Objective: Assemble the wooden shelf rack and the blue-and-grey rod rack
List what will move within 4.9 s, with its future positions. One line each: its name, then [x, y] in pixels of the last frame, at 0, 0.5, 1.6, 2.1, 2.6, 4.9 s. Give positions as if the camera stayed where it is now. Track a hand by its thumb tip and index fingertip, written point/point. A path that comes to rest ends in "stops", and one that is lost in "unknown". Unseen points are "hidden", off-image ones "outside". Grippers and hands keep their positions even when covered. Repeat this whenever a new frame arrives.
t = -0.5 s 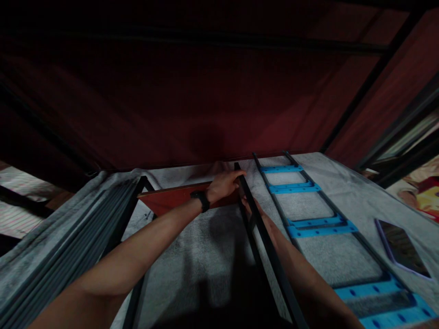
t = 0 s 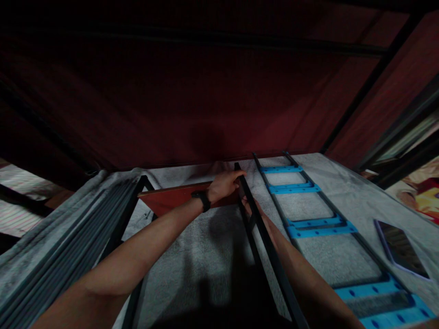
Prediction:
reddish-brown wooden shelf board: [189, 196] [188, 199] [194, 201] [194, 201] [194, 201] [193, 225]
left hand: [237, 186]/[246, 176] [238, 187]/[246, 177] [115, 217]/[119, 215] [143, 221]/[143, 220] [39, 263]/[44, 259] [213, 236]/[223, 229]

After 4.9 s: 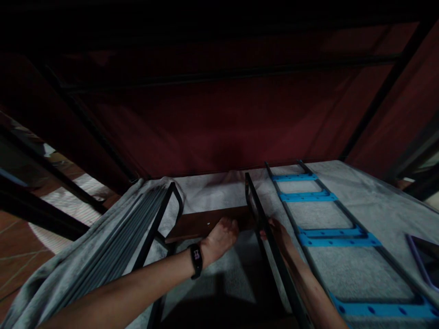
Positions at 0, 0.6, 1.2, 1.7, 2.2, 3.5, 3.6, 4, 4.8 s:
reddish-brown wooden shelf board: [209, 224] [210, 203] [211, 202] [212, 201] [211, 203] [212, 202] [212, 202] [213, 202] [209, 204]
left hand: [226, 235]/[235, 230] [230, 196]/[227, 196] [236, 192]/[232, 190] [239, 191]/[252, 180] [239, 193]/[253, 185] [243, 195]/[250, 182] [243, 195]/[250, 182] [244, 194]/[249, 180] [238, 194]/[247, 189]

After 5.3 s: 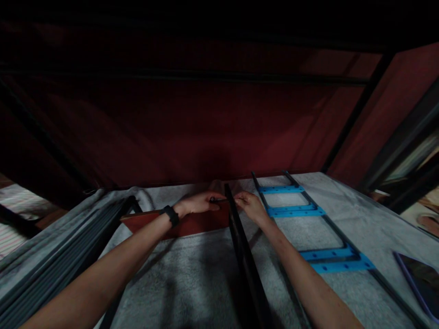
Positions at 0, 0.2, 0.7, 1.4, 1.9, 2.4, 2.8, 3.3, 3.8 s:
left hand: [220, 210]/[229, 202] [220, 209]/[228, 199] [220, 210]/[232, 196] [220, 210]/[232, 196] [220, 210]/[232, 196] [220, 210]/[232, 197] [220, 210]/[231, 195] stops

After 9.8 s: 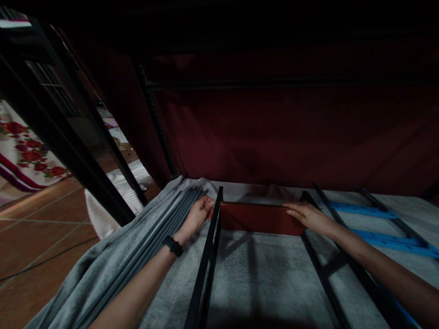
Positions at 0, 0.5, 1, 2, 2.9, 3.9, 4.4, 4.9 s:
right hand: [288, 211]/[279, 206] [287, 212]/[280, 207] [287, 213]/[282, 207] [285, 215]/[282, 208] [285, 216]/[281, 207] [298, 203]/[292, 198] [323, 215]/[319, 216] [319, 208]/[320, 212]

